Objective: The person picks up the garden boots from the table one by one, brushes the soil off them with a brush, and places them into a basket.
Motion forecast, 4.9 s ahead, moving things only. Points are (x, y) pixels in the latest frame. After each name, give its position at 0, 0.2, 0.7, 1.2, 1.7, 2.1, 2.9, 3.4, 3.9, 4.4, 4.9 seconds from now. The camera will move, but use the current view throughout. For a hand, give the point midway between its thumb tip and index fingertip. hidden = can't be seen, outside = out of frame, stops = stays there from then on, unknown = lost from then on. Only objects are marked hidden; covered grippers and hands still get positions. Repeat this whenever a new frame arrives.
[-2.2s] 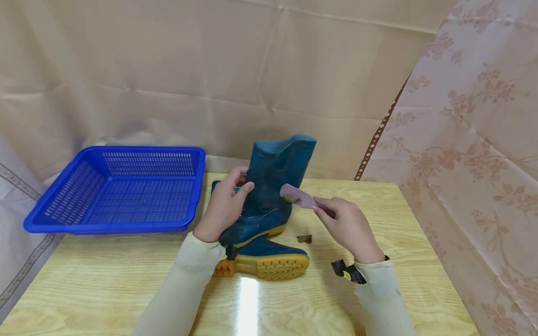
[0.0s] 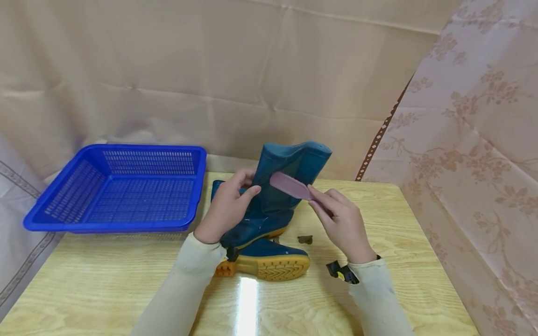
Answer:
lilac cleaning brush: (298, 189) (297, 190) (299, 193) (300, 191) (298, 194) (299, 190) (300, 195) (299, 200) (303, 209) (320, 205) (335, 219)
right hand: (310, 197) (308, 197) (310, 199) (310, 197) (308, 200) (310, 198) (310, 201) (307, 206) (311, 214) (331, 218) (344, 234)

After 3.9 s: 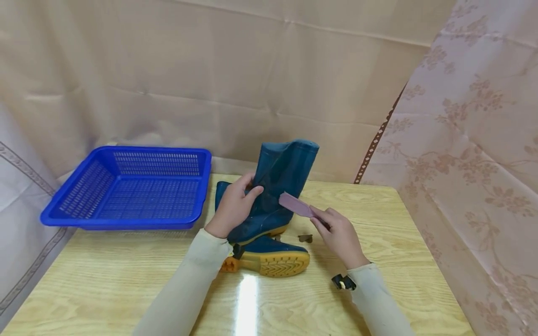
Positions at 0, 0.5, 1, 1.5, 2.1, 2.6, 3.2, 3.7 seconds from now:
teal rubber boot with yellow sole: (272, 194) (273, 198) (275, 200) (276, 194) (244, 198) (171, 171) (136, 144) (140, 160)
lilac cleaning brush: (303, 208) (319, 205) (333, 218) (335, 220) (329, 219) (322, 216) stops
left hand: (264, 185) (263, 186) (265, 190) (266, 185) (225, 161) (143, 144) (104, 136) (107, 148)
right hand: (310, 213) (329, 216) (342, 232) (344, 235) (339, 233) (331, 229) stops

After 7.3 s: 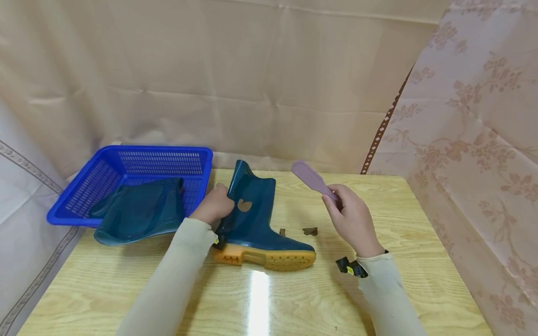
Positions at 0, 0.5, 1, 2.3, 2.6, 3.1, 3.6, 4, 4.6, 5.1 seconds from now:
teal rubber boot with yellow sole: (253, 223) (262, 219) (258, 170) (263, 180) stops
lilac cleaning brush: (316, 183) (321, 179) (332, 172) (301, 178) (289, 179) (287, 181) (281, 183) (280, 185) (273, 192) (277, 192)
left hand: (231, 197) (248, 179) (232, 153) (243, 170) (244, 169) (244, 168) (243, 178) (237, 182) (239, 174) (240, 174)
right hand: (325, 193) (331, 190) (339, 186) (311, 191) (301, 190) (299, 192) (295, 195) (293, 195) (288, 199) (291, 199)

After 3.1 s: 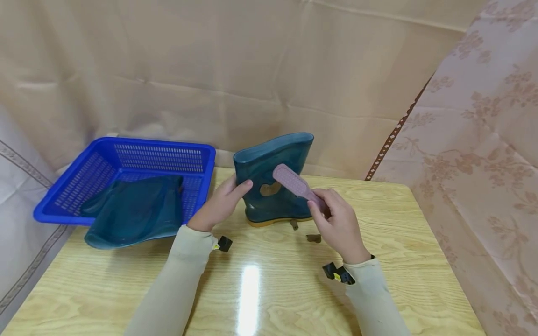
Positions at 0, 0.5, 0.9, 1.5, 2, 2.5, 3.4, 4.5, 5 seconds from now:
lilac cleaning brush: (298, 186) (291, 188) (289, 190) (283, 197) stops
left hand: (253, 171) (251, 181) (245, 185) (248, 176) stops
right hand: (310, 199) (306, 201) (302, 201) (298, 205) stops

